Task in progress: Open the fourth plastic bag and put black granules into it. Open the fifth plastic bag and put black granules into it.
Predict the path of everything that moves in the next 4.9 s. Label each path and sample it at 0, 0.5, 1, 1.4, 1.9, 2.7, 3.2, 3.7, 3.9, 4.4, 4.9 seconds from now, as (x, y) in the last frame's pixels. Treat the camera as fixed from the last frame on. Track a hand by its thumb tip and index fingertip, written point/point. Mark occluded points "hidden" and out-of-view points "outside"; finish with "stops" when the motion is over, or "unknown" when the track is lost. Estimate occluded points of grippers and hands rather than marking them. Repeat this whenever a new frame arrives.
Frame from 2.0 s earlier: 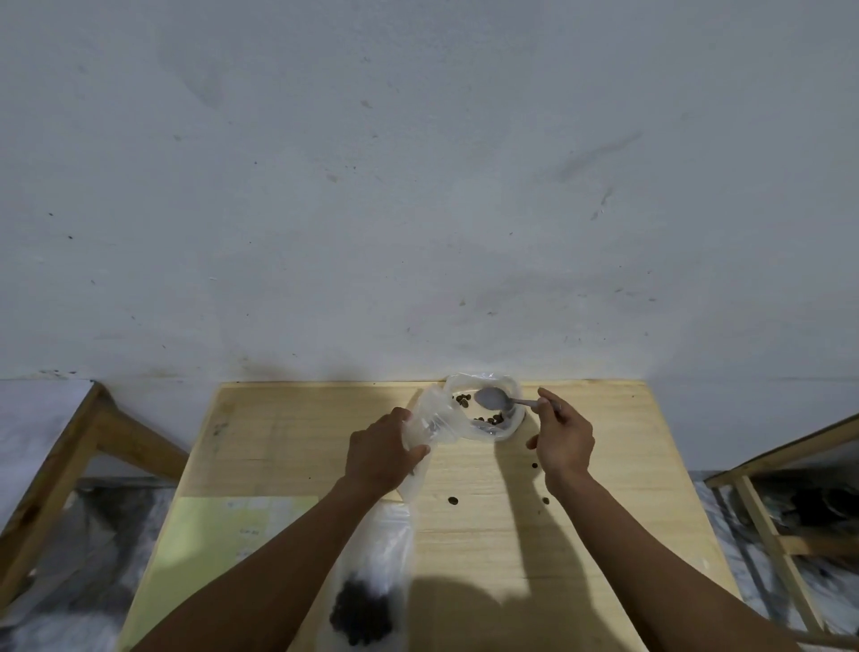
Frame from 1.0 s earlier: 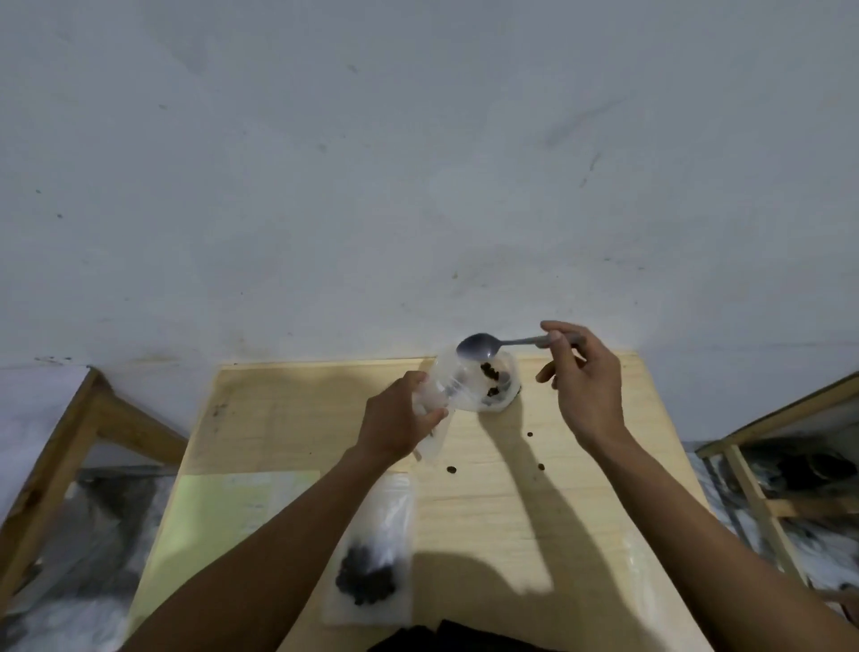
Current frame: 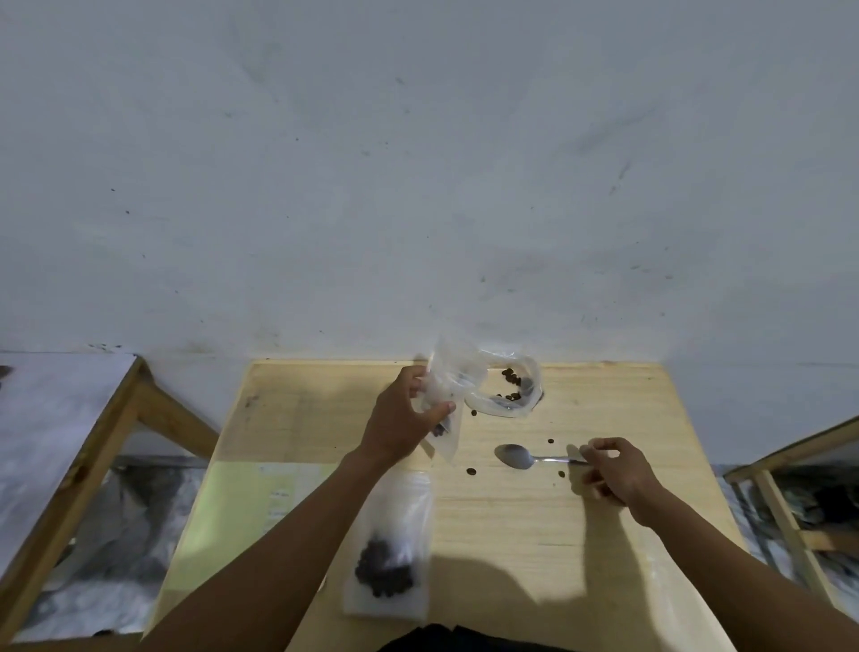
clear zip plastic bag: (447, 394) (483, 385) (479, 387) (482, 403) (474, 401) (457, 422) (430, 437) (390, 541) (385, 542) (400, 518) (400, 518)
left hand: (453, 405)/(428, 372) (485, 381)/(468, 347) (441, 384)/(448, 370) (458, 356)/(456, 362) (464, 351)/(462, 359) (432, 353)/(432, 366) (403, 438)/(400, 411) (371, 546)/(366, 516) (368, 546)/(375, 528) (392, 503)/(374, 462) (600, 513)/(591, 483)
right hand: (583, 447)/(592, 452) (509, 358)/(504, 358) (519, 363)/(517, 364) (504, 371)/(506, 365) (482, 356)/(486, 359) (481, 371)/(512, 387) (471, 385)/(475, 397) (419, 556)/(442, 477) (410, 555)/(426, 510) (441, 515)/(465, 478) (671, 532)/(697, 498)

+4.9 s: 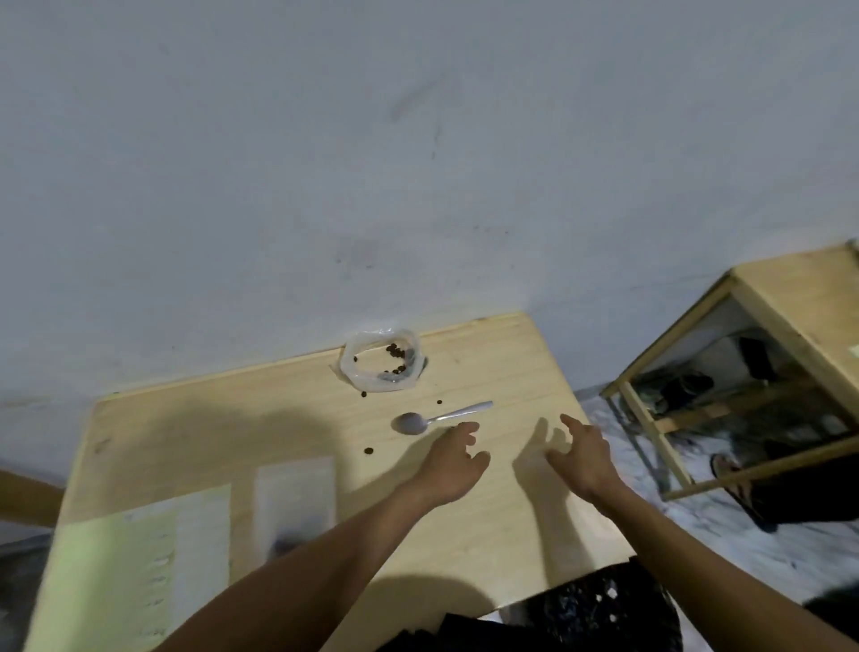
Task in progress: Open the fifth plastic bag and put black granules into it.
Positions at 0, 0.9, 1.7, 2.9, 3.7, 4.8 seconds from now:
clear zip plastic bag: (569, 518) (509, 422) (285, 343) (314, 358) (326, 351) (368, 363)
left hand: (487, 453)/(479, 429) (479, 382)/(484, 386) (306, 323)/(309, 328) (329, 366)/(307, 309) (377, 380)/(310, 319) (375, 401)/(345, 361)
right hand: (547, 452)/(565, 418) (525, 397)/(524, 400) (314, 331)/(305, 335) (360, 339)/(368, 356) (377, 312)/(370, 324) (422, 351)/(422, 369)

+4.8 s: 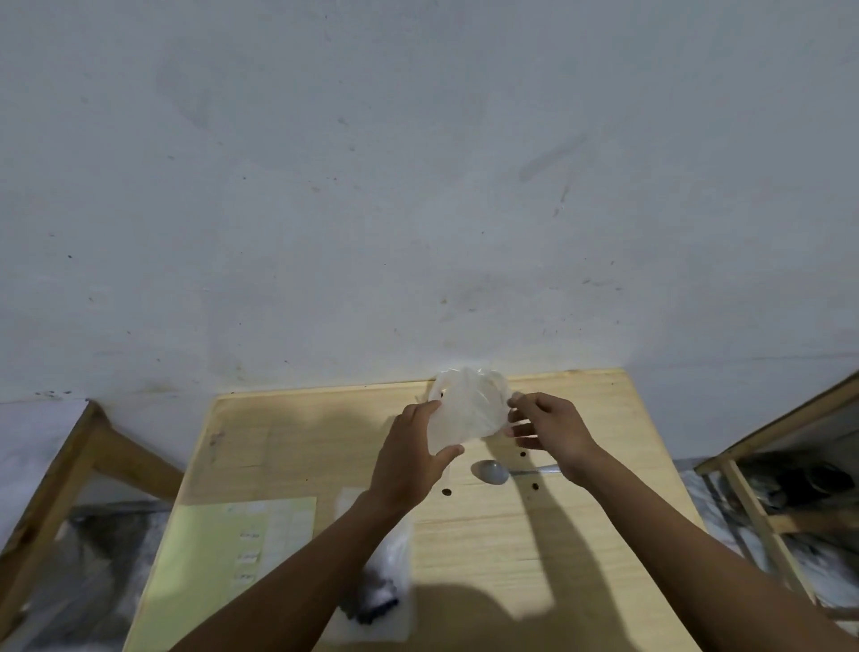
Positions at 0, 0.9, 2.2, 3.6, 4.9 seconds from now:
metal spoon: (517, 472) (523, 422) (511, 395) (518, 413) (520, 380)
clear zip plastic bag: (466, 410) (453, 437) (474, 465) (468, 443) (467, 425)
left hand: (462, 445)/(435, 400) (441, 467)/(436, 423) (454, 488)/(459, 437) (461, 471)/(451, 419) (461, 455)/(445, 412)
right hand: (514, 401)/(511, 419) (557, 437)/(552, 441) (537, 394)/(528, 382) (553, 423)/(548, 408) (548, 367)/(532, 359)

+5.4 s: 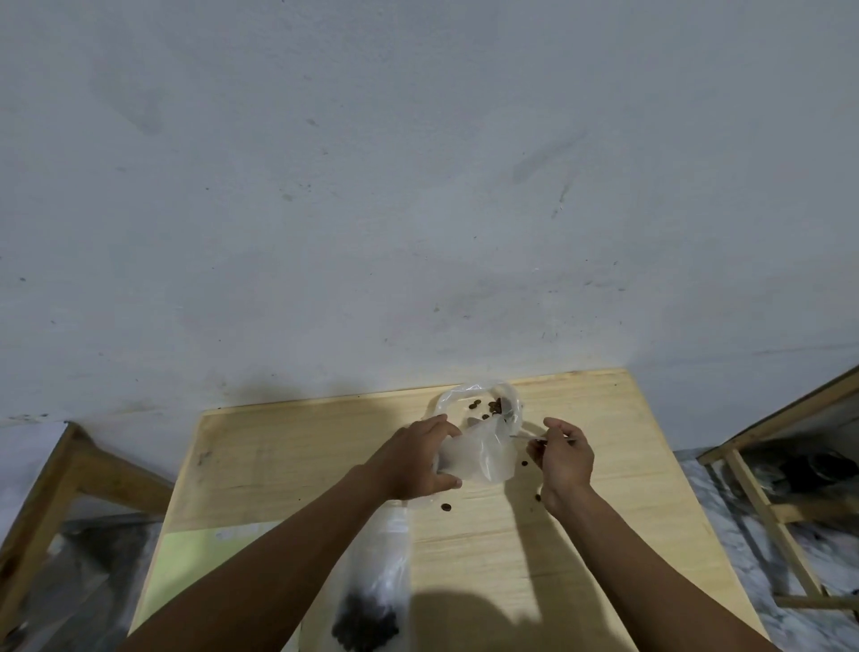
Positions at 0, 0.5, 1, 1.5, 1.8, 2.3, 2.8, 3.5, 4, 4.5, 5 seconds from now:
metal spoon: (526, 433) (523, 423) (519, 415) (533, 414) (545, 407) (539, 403) (519, 421) (504, 426) (515, 417) (511, 420) (547, 402)
left hand: (460, 481)/(457, 430) (454, 502)/(452, 449) (468, 497)/(461, 438) (466, 483)/(449, 430) (471, 480)/(452, 433) (470, 480)/(453, 429) (465, 465)/(464, 421) (461, 481)/(457, 434) (459, 496)/(454, 443) (474, 483)/(459, 437) (468, 471)/(452, 428)
right hand: (553, 433)/(545, 422) (552, 443)/(554, 423) (541, 433)/(544, 417) (581, 411)/(575, 400) (601, 393)/(590, 384) (580, 386)/(563, 373) (553, 418)/(545, 405) (543, 438)/(538, 424) (534, 436)/(541, 419) (545, 430)/(542, 413) (607, 389)/(597, 376)

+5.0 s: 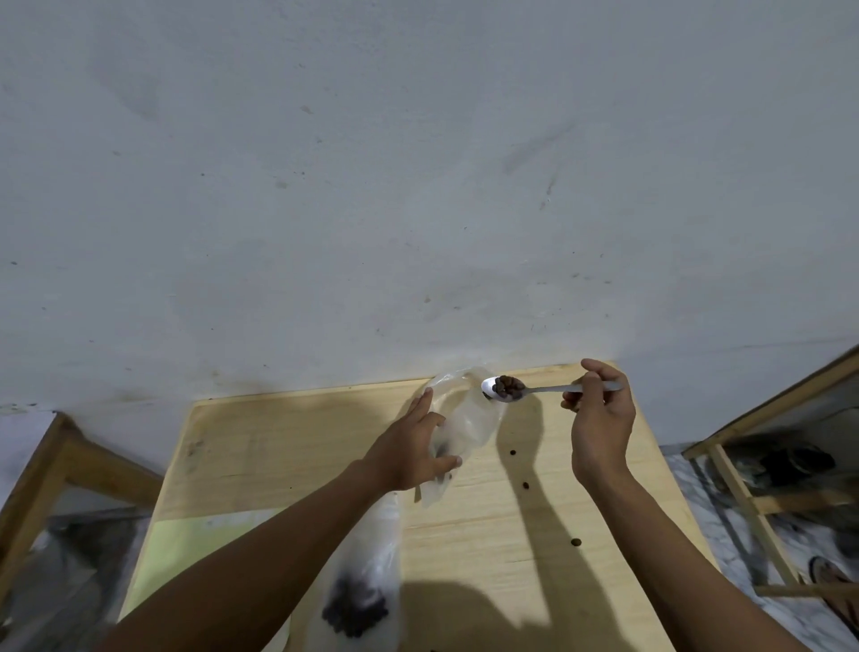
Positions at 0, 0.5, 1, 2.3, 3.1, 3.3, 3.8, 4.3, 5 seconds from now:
metal spoon: (534, 390) (532, 390) (498, 414) (516, 407) (527, 405) (506, 420) (499, 404) (506, 414) (510, 429)
clear zip plastic bag: (462, 430) (465, 433) (469, 448) (454, 437) (459, 439) (463, 445) (455, 449) (467, 446) (469, 461)
left hand: (458, 458)/(442, 417) (459, 463)/(446, 419) (454, 470)/(449, 426) (451, 464)/(435, 422) (455, 466)/(436, 428) (452, 472)/(440, 429) (443, 478)/(435, 433) (458, 475)/(443, 430) (457, 488)/(447, 442)
right hand: (592, 377)/(582, 365) (577, 372)/(562, 361) (538, 426)/(533, 412) (561, 406)/(556, 395) (576, 396)/(563, 383) (549, 422)/(537, 410) (530, 421)/(528, 404) (543, 424)/(534, 406) (554, 444)/(546, 425)

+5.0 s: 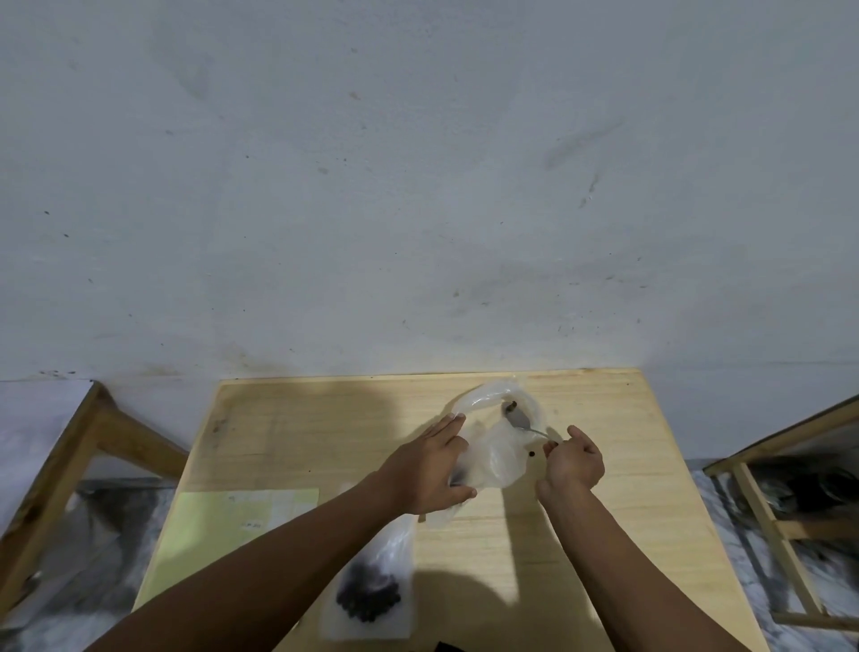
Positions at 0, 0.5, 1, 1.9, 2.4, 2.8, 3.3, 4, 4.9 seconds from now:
metal spoon: (533, 430) (526, 415) (545, 411) (570, 443) (541, 475) stops
clear zip plastic bag: (489, 458) (483, 458) (481, 442) (448, 433) (451, 435) (472, 418) (477, 402) (484, 409) (435, 417)
left hand: (475, 485)/(466, 439) (470, 488)/(462, 440) (471, 475)/(457, 431) (451, 465)/(433, 423) (457, 464)/(436, 421) (474, 453)/(445, 402) (476, 409)/(451, 374) (457, 385)/(451, 375) (410, 378)/(414, 385)
right hand: (576, 448)/(569, 429) (557, 437)/(556, 419) (596, 405)/(589, 393) (627, 411)/(620, 406) (579, 446)/(581, 453) (584, 434)/(611, 439) (508, 372)/(508, 360) (514, 376)/(507, 375) (463, 394)/(467, 398)

